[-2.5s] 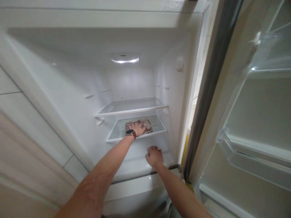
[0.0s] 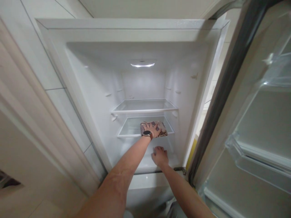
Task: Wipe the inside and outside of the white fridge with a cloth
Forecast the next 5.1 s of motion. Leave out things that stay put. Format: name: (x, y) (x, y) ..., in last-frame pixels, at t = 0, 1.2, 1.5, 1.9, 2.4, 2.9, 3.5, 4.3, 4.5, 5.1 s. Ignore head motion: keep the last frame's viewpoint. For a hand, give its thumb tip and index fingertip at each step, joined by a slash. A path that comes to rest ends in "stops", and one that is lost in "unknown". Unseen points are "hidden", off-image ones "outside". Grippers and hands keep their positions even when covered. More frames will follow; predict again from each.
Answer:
brown patterned cloth: hidden (158, 120) (160, 123) (161, 128) (160, 124) (160, 120) (158, 124) stops
right hand: (155, 153)/(155, 151) (154, 154)/(154, 151) (154, 154)/(155, 151) (155, 153)/(155, 151) (154, 154)/(154, 151) (154, 154)/(154, 151) (157, 152)/(159, 148) (157, 152)/(155, 148) (154, 152)/(151, 148) (166, 155)/(166, 149)

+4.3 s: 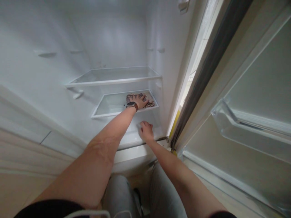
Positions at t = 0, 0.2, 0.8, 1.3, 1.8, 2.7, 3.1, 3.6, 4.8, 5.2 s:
right hand: (143, 128)/(140, 124) (138, 129)/(135, 125) (151, 129)/(151, 123) (148, 129)/(149, 125) (143, 153)/(145, 151) (144, 151)/(140, 149) (158, 156)/(159, 147) (157, 155)/(154, 147) (139, 132)/(138, 129) (137, 131)/(137, 128)

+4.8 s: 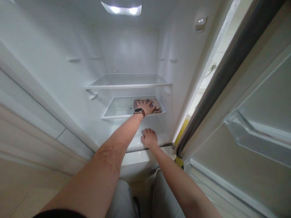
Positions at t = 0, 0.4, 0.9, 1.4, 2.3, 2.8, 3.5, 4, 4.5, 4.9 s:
brown patterned cloth: (147, 107) (149, 102) (150, 98) (149, 107) (119, 108) (127, 107) (151, 105) (136, 105) (120, 104) (138, 103)
left hand: (156, 106)/(151, 101) (157, 102)/(153, 98) (157, 98)/(153, 96) (158, 108)/(154, 103) (126, 108)/(123, 104) (137, 107)/(132, 103) (159, 105)/(155, 100) unknown

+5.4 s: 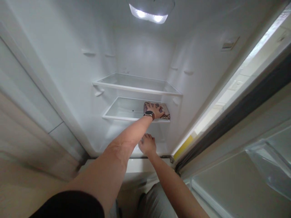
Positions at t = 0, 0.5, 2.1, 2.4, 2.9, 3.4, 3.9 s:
brown patterned cloth: (157, 111) (132, 106) (147, 104) (154, 106) (154, 115) (151, 113) (151, 112)
left hand: (165, 112)/(160, 107) (140, 107)/(137, 102) (156, 106)/(151, 102) (163, 108)/(158, 104) (163, 118)/(158, 110) (159, 114)/(157, 108) (124, 137)/(128, 132)

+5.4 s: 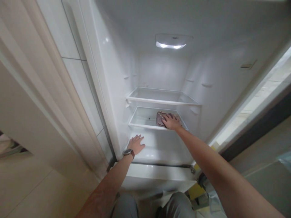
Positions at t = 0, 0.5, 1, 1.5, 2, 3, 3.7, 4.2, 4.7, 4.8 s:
brown patterned cloth: (168, 120) (172, 115) (171, 114) (172, 121) (172, 120) (172, 119) (169, 120) (166, 120) (161, 114) (161, 113)
right hand: (162, 120)/(162, 115) (167, 114)/(167, 111) (165, 114)/(165, 110) (166, 121)/(166, 116) unknown

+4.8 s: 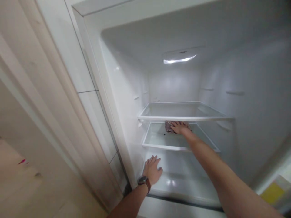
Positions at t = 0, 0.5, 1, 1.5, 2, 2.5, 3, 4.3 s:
brown patterned cloth: (177, 127) (175, 131) (175, 135) (169, 127) (166, 133) (164, 134) (158, 126) (157, 128)
right hand: (170, 126)/(171, 123) (168, 131)/(169, 127) (167, 136)/(168, 130) (162, 126)/(163, 123) (159, 134)/(160, 128) (157, 134)/(158, 129) (151, 126)/(153, 123) (149, 128)/(151, 124)

